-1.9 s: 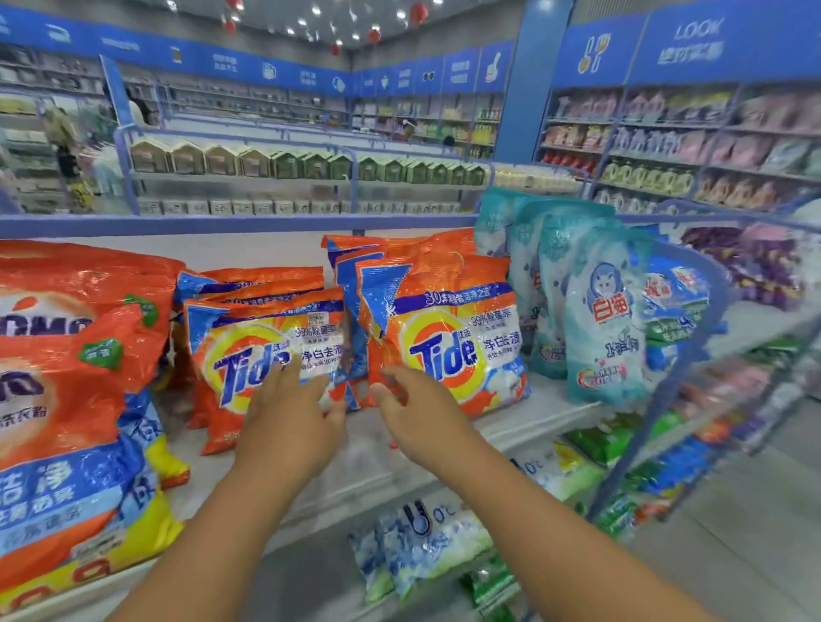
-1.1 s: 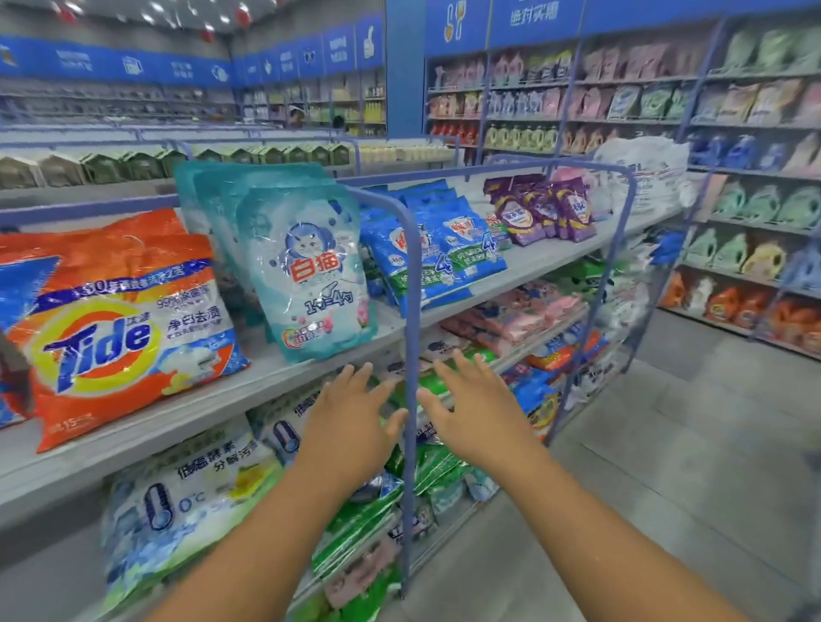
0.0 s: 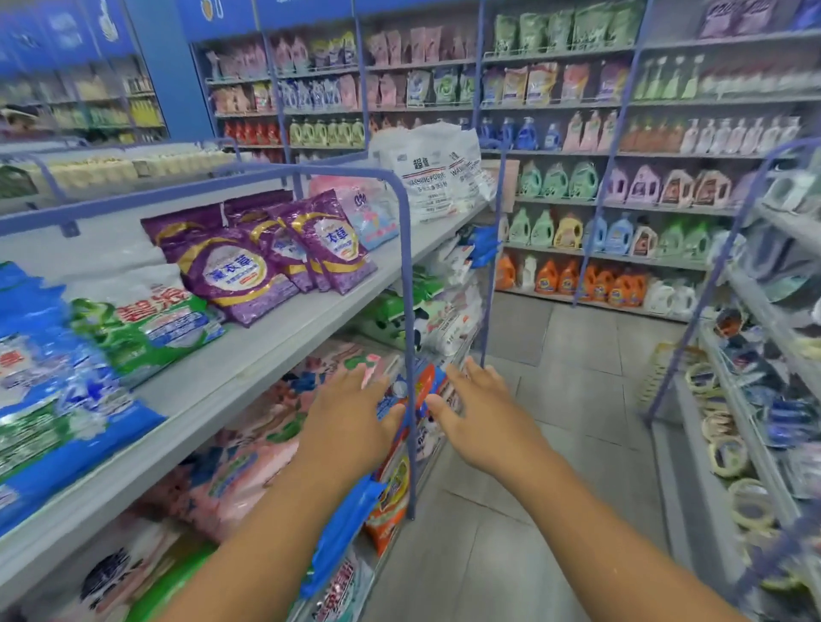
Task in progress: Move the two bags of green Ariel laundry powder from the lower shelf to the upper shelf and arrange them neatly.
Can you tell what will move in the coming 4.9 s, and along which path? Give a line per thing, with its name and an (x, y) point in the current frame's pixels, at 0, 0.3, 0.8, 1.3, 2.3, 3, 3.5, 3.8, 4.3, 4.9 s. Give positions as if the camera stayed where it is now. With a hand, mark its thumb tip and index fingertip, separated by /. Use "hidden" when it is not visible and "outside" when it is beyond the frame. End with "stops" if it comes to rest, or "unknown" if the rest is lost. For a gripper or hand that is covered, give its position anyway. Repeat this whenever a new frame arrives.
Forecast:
green and white Ariel powder bag: hidden hidden (410, 291) (410, 291) (420, 295) (422, 306) (443, 296) (450, 299) (442, 295) (467, 298)
green and white Ariel powder bag: hidden hidden hidden (434, 264) (434, 264) (434, 264) (416, 281) (423, 269) (435, 276) (450, 281)
left hand: (403, 403)/(386, 367) (451, 334)/(431, 314) (453, 291)/(438, 281) (436, 284)/(417, 281) (411, 290)/(413, 288) (431, 294)/(426, 300) (456, 286)/(448, 291) (463, 289)/(454, 295) (454, 285)/(447, 289) (479, 285)/(470, 294)
right hand: (428, 392)/(447, 358) (471, 317)/(478, 299) (458, 284)/(463, 277) (444, 272)/(441, 268) (420, 272)/(426, 282) (423, 276)/(424, 284) (426, 283)/(425, 285) (422, 268)/(423, 273) (432, 264)/(432, 279) (446, 268)/(445, 279)

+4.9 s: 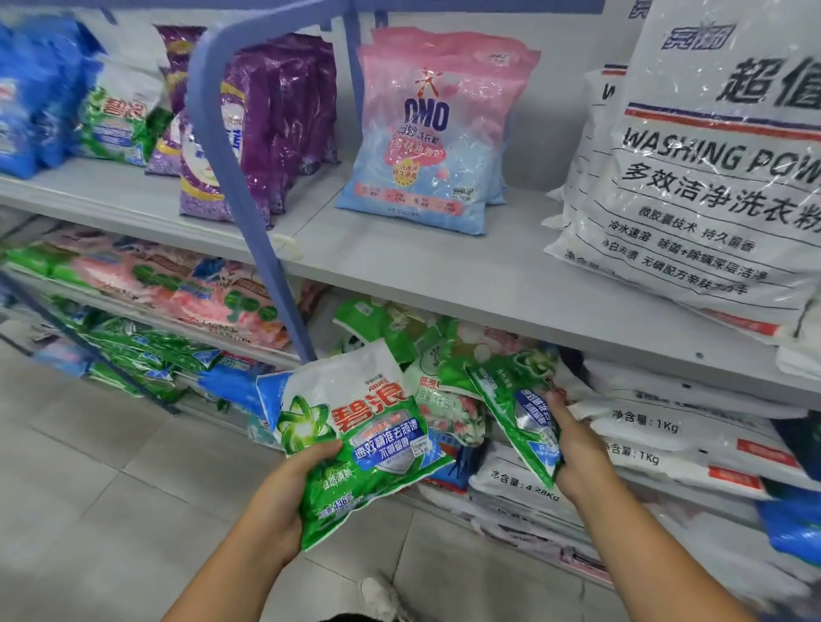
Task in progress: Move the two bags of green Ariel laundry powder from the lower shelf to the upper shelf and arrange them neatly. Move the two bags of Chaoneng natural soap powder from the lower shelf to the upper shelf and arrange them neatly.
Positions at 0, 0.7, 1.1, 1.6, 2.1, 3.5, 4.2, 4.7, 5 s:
green and white Ariel powder bag: (353, 436) (86, 457) outside outside outside (123, 159) (149, 157) stops
green and white Ariel powder bag: (523, 417) (243, 428) outside outside (87, 113) (99, 77) (99, 77) (99, 77) hidden
left hand: (348, 451)/(357, 440) (32, 472)/(67, 454) outside outside outside (14, 136)/(2, 79) (55, 160)/(65, 118) (48, 210)/(79, 176) (101, 330)/(148, 287)
right hand: (542, 393)/(534, 405) (256, 405)/(248, 401) outside/(2, 294) outside (50, 71)/(97, 99) (69, 123)/(93, 90) (62, 157)/(88, 122) (45, 219)/(103, 200) (95, 337)/(167, 322)

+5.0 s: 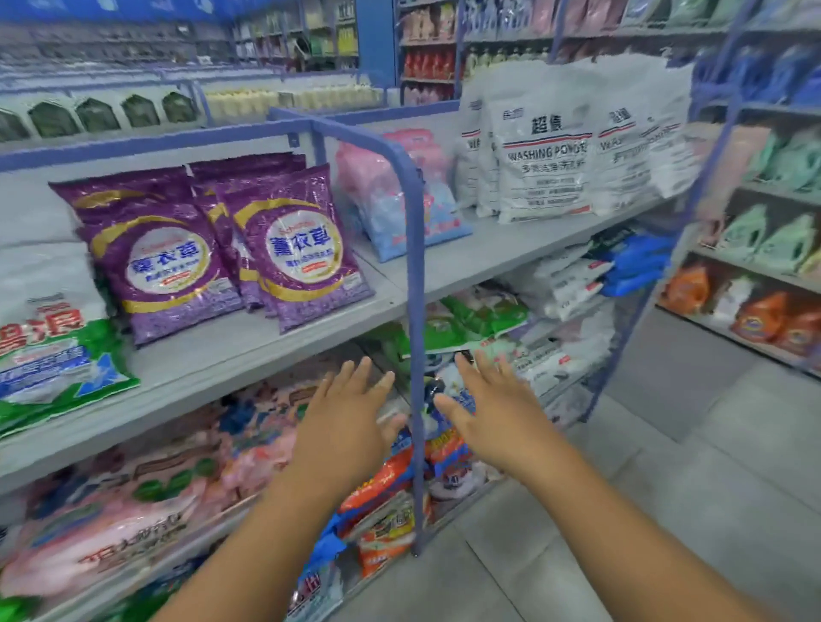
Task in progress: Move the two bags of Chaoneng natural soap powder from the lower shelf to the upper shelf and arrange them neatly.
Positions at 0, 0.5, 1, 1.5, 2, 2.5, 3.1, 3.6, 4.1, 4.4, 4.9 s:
Chaoneng natural soap powder bag: (423, 331) (423, 331) (423, 331) (452, 336) (457, 345) (459, 347) (484, 350) (481, 367) (504, 407) (479, 486) outside
Chaoneng natural soap powder bag: (488, 310) (488, 310) (488, 310) (509, 307) (515, 311) (512, 322) (528, 326) (547, 337) (564, 361) (545, 410) (357, 570)
left hand: (404, 410)/(392, 361) (511, 367)/(490, 333) (469, 331)/(447, 321) (460, 325)/(415, 342) (463, 348)/(429, 360) (454, 320)/(420, 350) (469, 336)/(468, 346) (472, 360)/(457, 366) (491, 404)/(466, 394) (472, 485)/(445, 483) outside
right hand: (437, 395)/(458, 349) (520, 353)/(535, 328) (493, 332)/(498, 313) (488, 329)/(484, 317) (500, 338)/(510, 337) (499, 314)/(507, 318) (519, 313)/(513, 320) (542, 329)/(540, 324) (563, 349)/(550, 346) (541, 393)/(524, 386) (351, 555)/(332, 529)

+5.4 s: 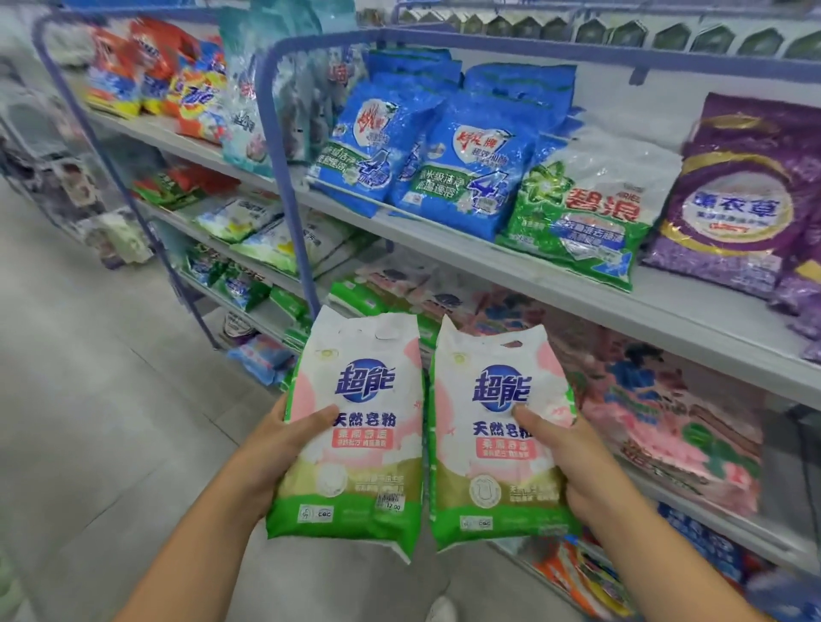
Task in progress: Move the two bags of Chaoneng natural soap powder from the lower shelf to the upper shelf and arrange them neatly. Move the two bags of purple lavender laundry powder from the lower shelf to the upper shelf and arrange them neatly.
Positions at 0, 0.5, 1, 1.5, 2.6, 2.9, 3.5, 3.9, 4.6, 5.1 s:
Chaoneng natural soap powder bag: (353, 430) (350, 334) (348, 277) (358, 282) (347, 277) (355, 282) (363, 288) (374, 284) (374, 284) hidden
Chaoneng natural soap powder bag: (500, 432) (457, 346) (418, 318) (404, 318) (424, 312) (411, 302) (415, 304) (423, 305) (423, 305) hidden
left hand: (341, 417)/(333, 392) (351, 317)/(340, 310) (352, 253)/(353, 262) (358, 278)/(354, 257) (403, 308)/(416, 283) (366, 302)/(385, 274) (370, 292)/(380, 279) (361, 287)/(380, 281) (553, 467)/(577, 430) outside
right hand: (513, 416)/(511, 397) (459, 320)/(470, 323) (424, 293)/(440, 300) (413, 296)/(430, 296) (443, 320)/(438, 317) (395, 303)/(421, 282) (391, 288)/(423, 290) (395, 309)/(420, 300) (591, 510)/(652, 522) outside

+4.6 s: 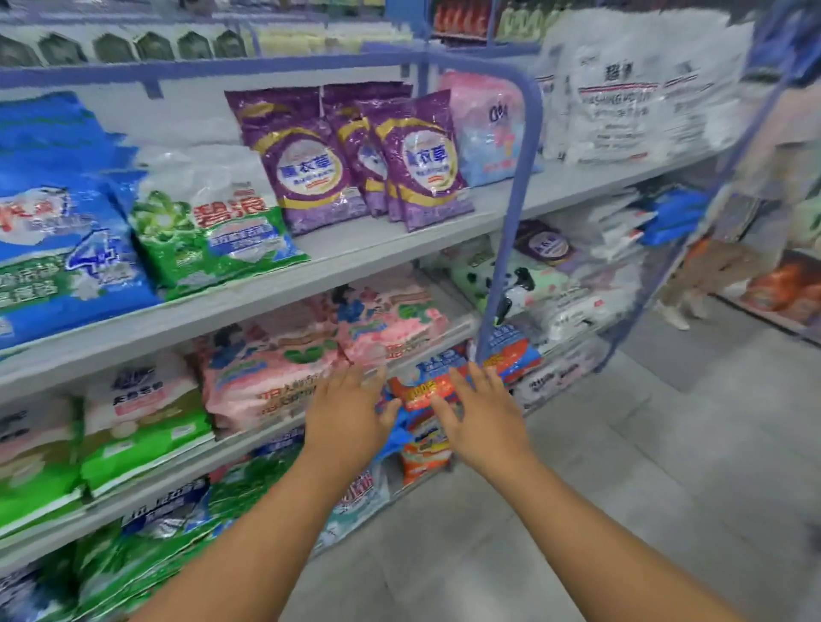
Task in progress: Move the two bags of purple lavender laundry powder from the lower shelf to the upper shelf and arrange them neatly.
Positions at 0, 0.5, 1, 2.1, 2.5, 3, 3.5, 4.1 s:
purple lavender powder bag: (545, 244) (545, 244) (545, 244) (564, 259) (569, 248) (568, 249) (531, 274) (529, 283)
purple lavender powder bag: hidden hidden hidden hidden hidden (601, 214) (552, 233) (552, 241)
left hand: (398, 399)/(383, 366) (532, 332)/(519, 313) (569, 280)/(558, 261) (561, 273)/(542, 268) (571, 259)/(551, 260) (585, 255)/(561, 264) (558, 275)/(534, 286) (557, 281)/(538, 292)
right hand: (435, 395)/(453, 367) (557, 349)/(575, 331) (589, 284)/(602, 273) (567, 244)/(575, 255) (577, 246)/(570, 242) (598, 228)/(581, 244) (564, 238)/(559, 240) (554, 243)/(546, 242)

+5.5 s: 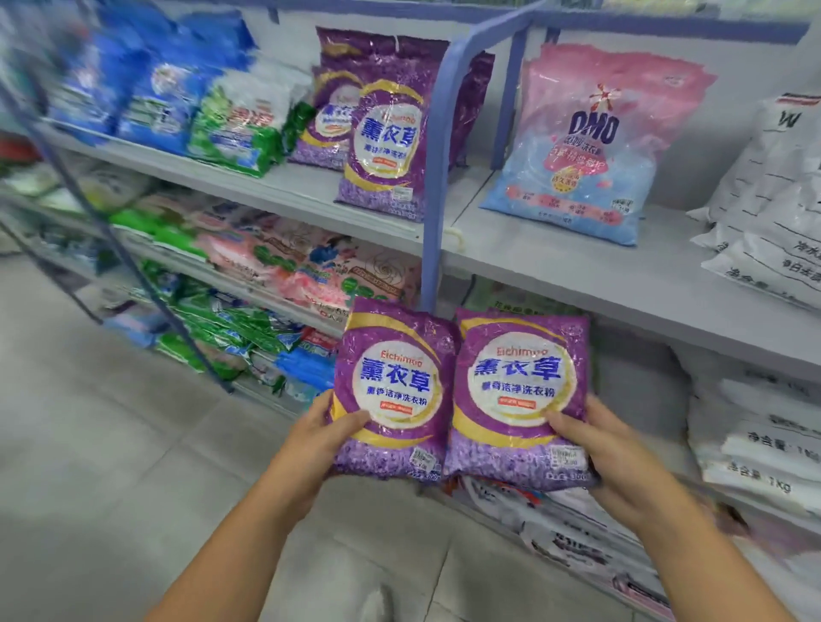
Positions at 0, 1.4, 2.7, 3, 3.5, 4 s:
purple lavender powder bag: (391, 391) (262, 96) (288, 126) (286, 133) (294, 122) (306, 127)
purple lavender powder bag: (520, 400) (349, 130) (344, 115) (374, 137) (381, 144) (395, 149)
left hand: (372, 418)/(372, 392) (243, 114)/(245, 102) (287, 141)/(268, 85) (296, 180)/(315, 125) (306, 150)/(333, 115) (327, 133)/(341, 99)
right hand: (542, 420)/(536, 386) (343, 123)/(366, 112) (288, 136)/(320, 96) (329, 150)/(375, 118) (346, 151)/(391, 120) (363, 138)/(402, 114)

